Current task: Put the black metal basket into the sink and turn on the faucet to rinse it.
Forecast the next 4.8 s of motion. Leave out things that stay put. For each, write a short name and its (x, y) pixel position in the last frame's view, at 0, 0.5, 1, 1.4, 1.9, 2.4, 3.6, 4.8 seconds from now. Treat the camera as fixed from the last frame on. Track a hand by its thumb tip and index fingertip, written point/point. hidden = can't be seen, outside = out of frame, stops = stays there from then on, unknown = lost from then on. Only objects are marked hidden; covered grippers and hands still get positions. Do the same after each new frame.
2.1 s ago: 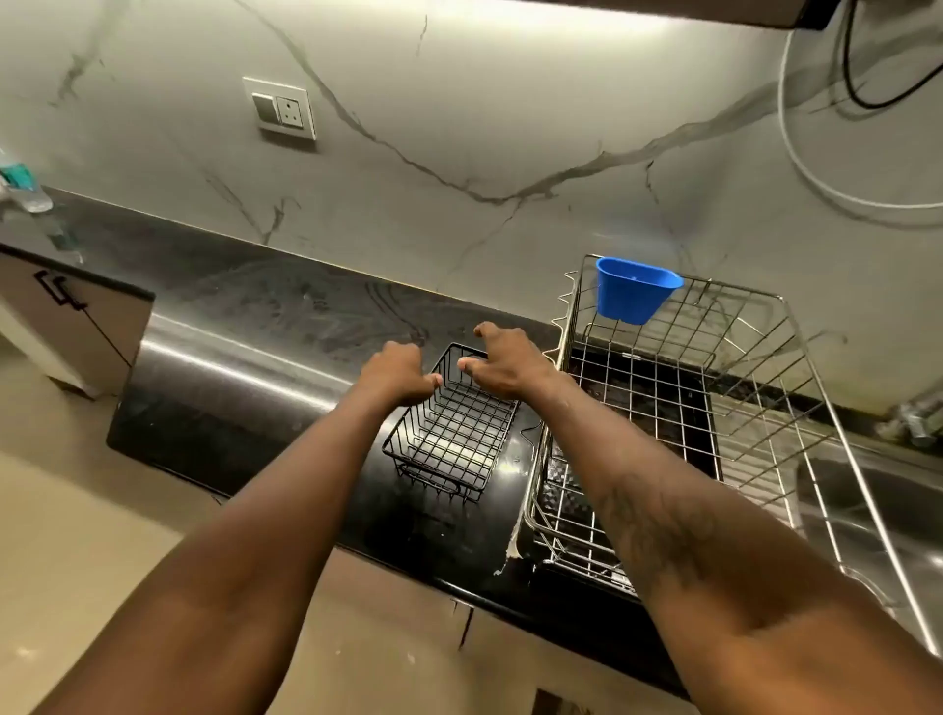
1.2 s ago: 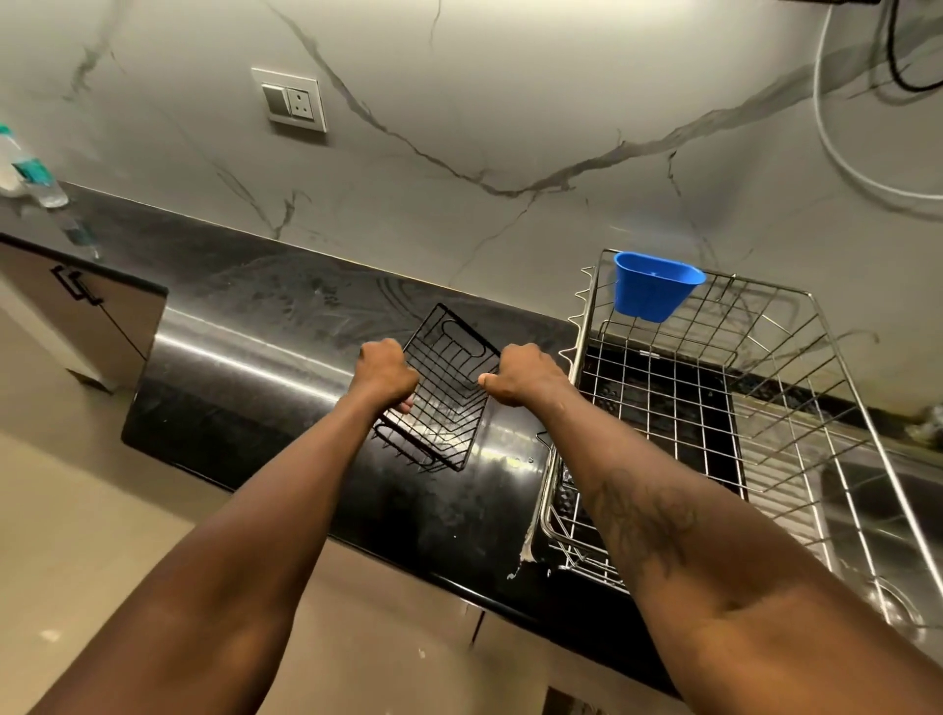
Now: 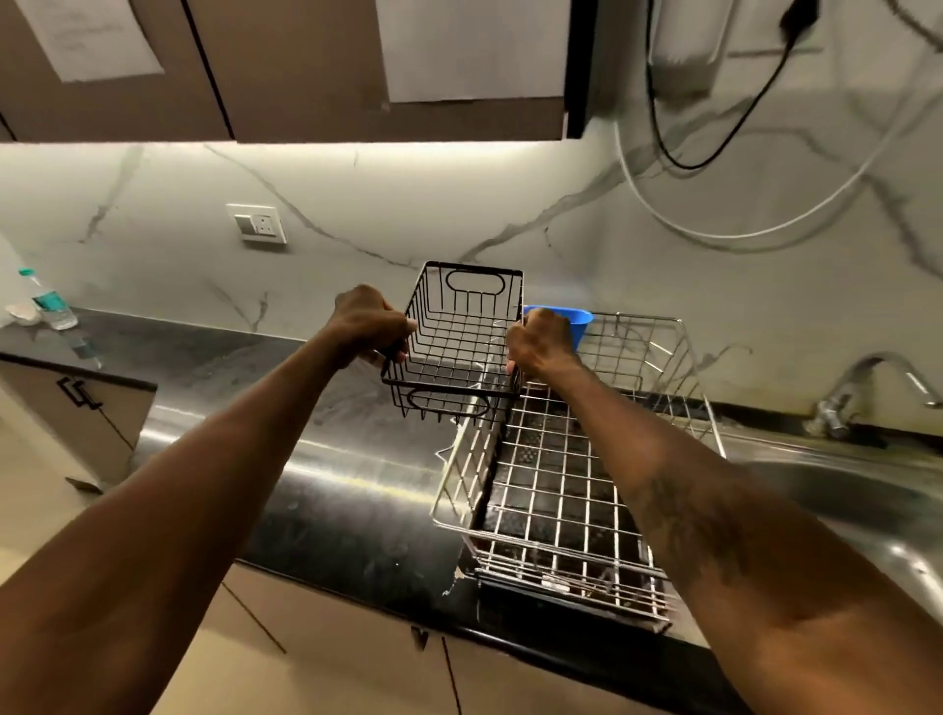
black wire basket: (457, 342) (725, 372) (887, 408) (924, 477) (896, 502) (890, 530) (844, 576) (850, 570)
left hand: (422, 327)/(409, 339) (662, 351)/(641, 360) (833, 389)/(800, 395) (853, 470)/(842, 464) (835, 531)/(820, 528) (836, 546)/(829, 542) (878, 444)/(861, 464) (884, 408)/(864, 420)
right hand: (528, 333)/(525, 349) (789, 354)/(772, 368) outside outside outside (940, 523)/(935, 537) (902, 555)/(905, 567) (914, 565)/(904, 567)

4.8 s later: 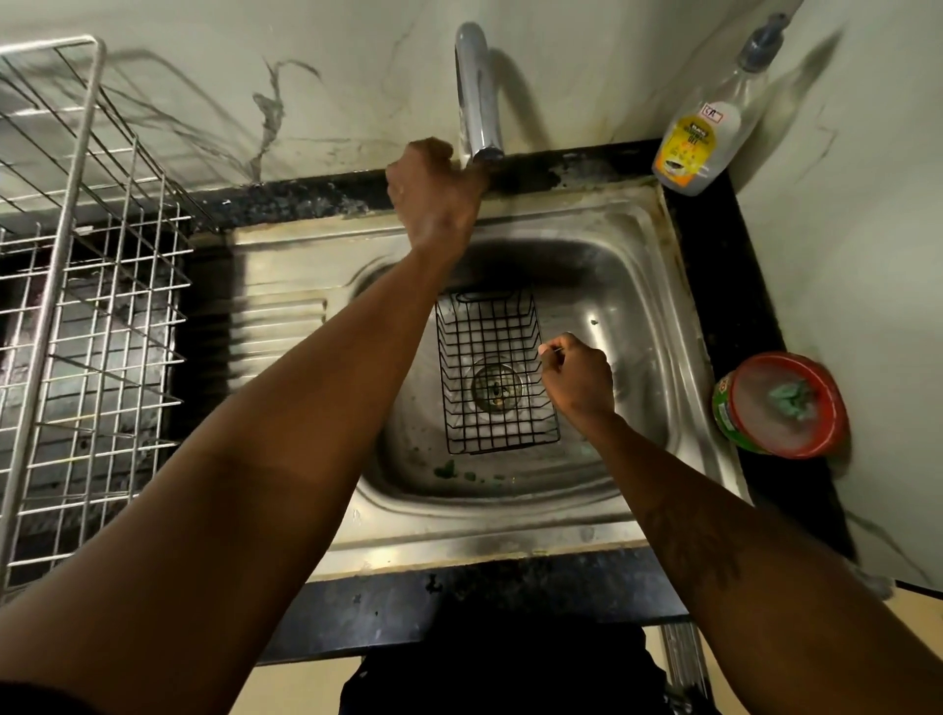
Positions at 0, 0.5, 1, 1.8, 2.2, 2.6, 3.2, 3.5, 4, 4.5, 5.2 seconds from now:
black wire basket: (494, 372) (494, 372) (495, 375) (490, 392) (499, 381) (506, 387) (503, 393) (507, 393) (504, 390) (503, 386) (501, 378)
left hand: (492, 147)/(470, 178) (454, 185)/(458, 194) (437, 300)/(431, 321) (442, 337)/(439, 371) (438, 324)/(443, 356) (444, 328)/(449, 360) (447, 330)/(450, 364) (450, 328)/(452, 361) (444, 327)/(448, 358) stops
right hand: (550, 350)/(545, 351) (548, 348)/(543, 349) (547, 354)/(547, 348) (491, 315)/(492, 301) (491, 306)/(483, 299) (455, 312)/(478, 318) (466, 313)/(495, 310) (499, 319)/(500, 324) (486, 316)/(485, 312) (470, 334)/(468, 329) (470, 332)/(477, 316)

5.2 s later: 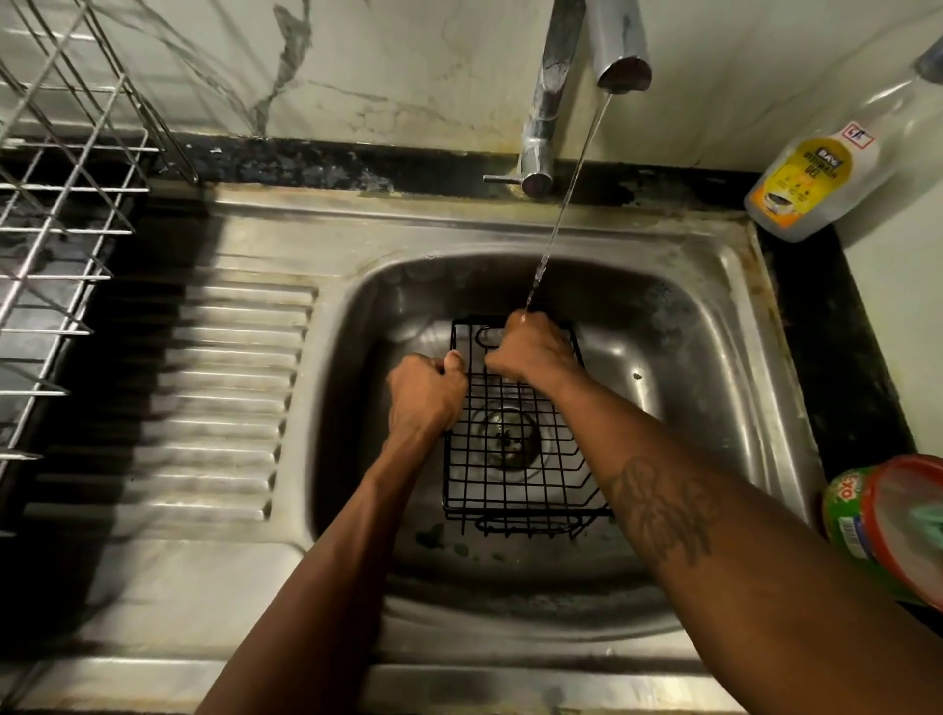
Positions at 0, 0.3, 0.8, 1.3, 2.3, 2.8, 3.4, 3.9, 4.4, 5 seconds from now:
black wire basket: (522, 427) (521, 428) (519, 427) (525, 424) (565, 414) (553, 413) (506, 409) (522, 407) (538, 406) (511, 390)
left hand: (453, 349)/(453, 393) (452, 347)/(456, 386) (450, 346)/(453, 386) (448, 347)/(451, 390) (480, 356)/(473, 364) (459, 362)/(452, 362) (406, 372)/(398, 372) (432, 370)/(425, 372) (439, 370)/(444, 384) (424, 356)/(421, 362)
right hand: (489, 364)/(499, 346) (492, 364)/(503, 346) (493, 359)/(505, 340) (501, 364)/(504, 361) (494, 332)/(485, 321) (560, 354)/(552, 347) (546, 346)/(541, 345) (478, 352)/(474, 345) (546, 351)/(540, 341) (522, 367)/(525, 363)

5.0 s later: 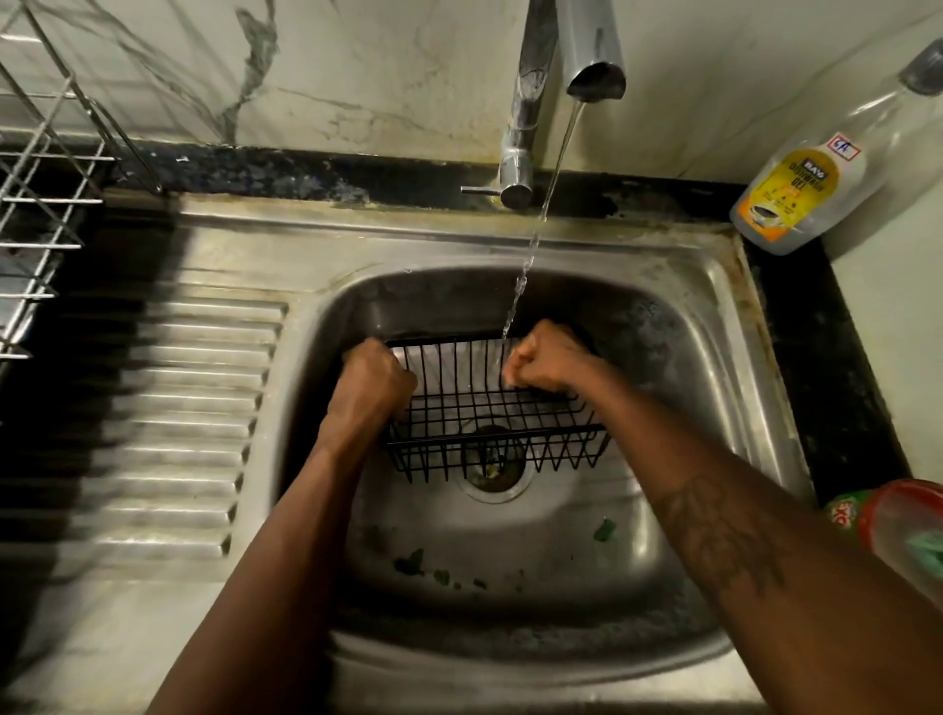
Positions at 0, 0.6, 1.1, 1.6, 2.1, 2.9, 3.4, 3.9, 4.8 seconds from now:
black wire basket: (494, 407) (532, 409) (518, 411) (525, 410) (520, 406) (516, 414) (525, 417) (506, 413) (518, 419)
left hand: (403, 372)/(399, 379) (433, 371)/(427, 378) (415, 375)/(415, 388) (423, 370)/(423, 382) (423, 370)/(416, 378) (421, 372)/(417, 383) (430, 379)/(425, 384) (419, 389)/(422, 393) (419, 379)/(416, 383)
right hand: (506, 382)/(509, 378) (459, 382)/(464, 354) (476, 385)/(478, 379) (459, 381)/(447, 377) (446, 370)/(442, 359) (452, 383)/(432, 379) (476, 384)/(485, 371) (503, 396)/(522, 385) (451, 389)/(434, 382)

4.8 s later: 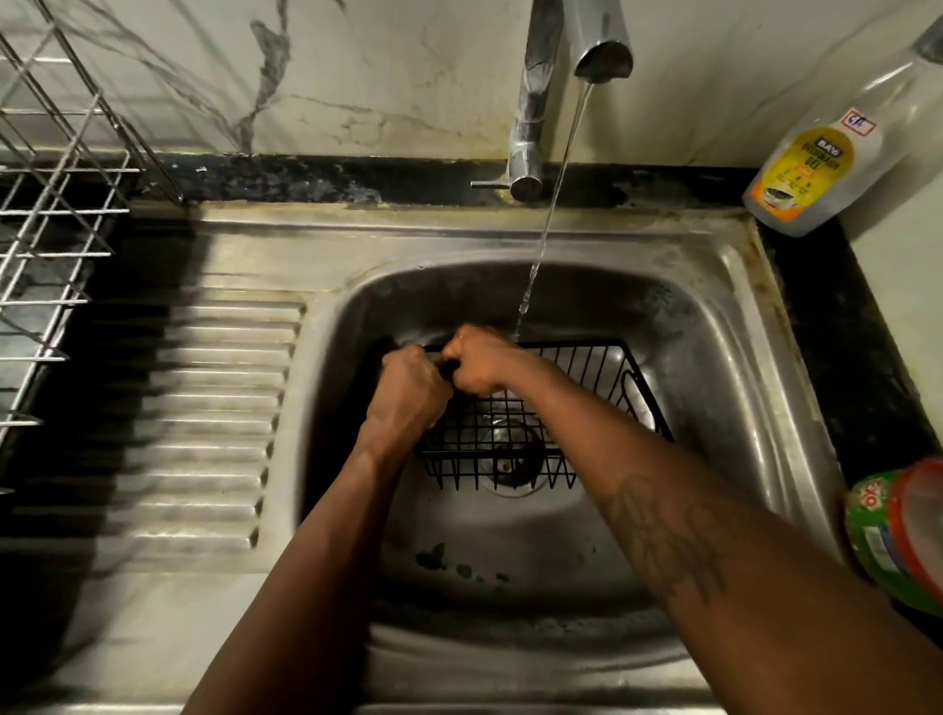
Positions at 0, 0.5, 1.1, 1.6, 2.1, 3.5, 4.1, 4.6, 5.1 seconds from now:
black wire basket: (533, 413) (525, 409) (513, 399) (511, 406) (507, 454) (513, 462) (512, 467) (516, 458) (527, 450)
left hand: (435, 375)/(432, 380) (429, 377)/(423, 383) (424, 377)/(418, 380) (418, 389)/(405, 378) (488, 347)/(472, 372) (446, 366)/(445, 383) (440, 373)/(448, 393) (443, 376)/(451, 394) (447, 365)/(454, 382)
right hand: (466, 385)/(449, 379) (472, 383)/(480, 371) (548, 343)/(547, 353) (587, 345)/(596, 316) (513, 329)/(494, 313) (468, 357)/(452, 356) (465, 349)/(463, 359) (473, 343)/(474, 342) (486, 342)/(495, 347)

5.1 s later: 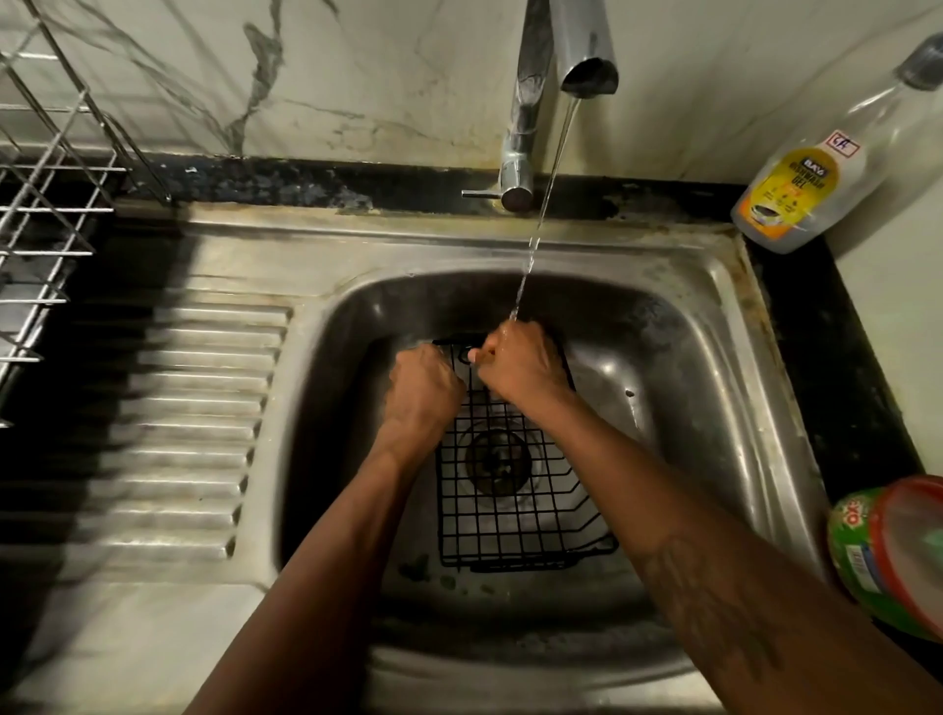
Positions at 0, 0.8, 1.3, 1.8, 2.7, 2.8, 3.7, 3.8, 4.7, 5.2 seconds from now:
black wire basket: (514, 460) (521, 460) (525, 467) (527, 462) (515, 458) (510, 460) (503, 452) (504, 451) (486, 450) (497, 448)
left hand: (435, 372)/(442, 389) (442, 383)/(449, 398) (459, 372)/(462, 397) (465, 355)/(461, 364) (431, 363)/(447, 373) (434, 361)/(446, 370) (437, 345)/(441, 369) (437, 345)/(441, 368) (434, 338)/(432, 363) (423, 362)/(424, 378)
right hand: (476, 350)/(484, 355) (523, 369)/(533, 385) (473, 359)/(483, 373) (470, 363)/(498, 340) (489, 385)/(486, 341) (498, 402)/(494, 343) (501, 365)/(513, 358) (497, 382)/(515, 359) (504, 367)/(508, 355) (503, 342)/(503, 339)

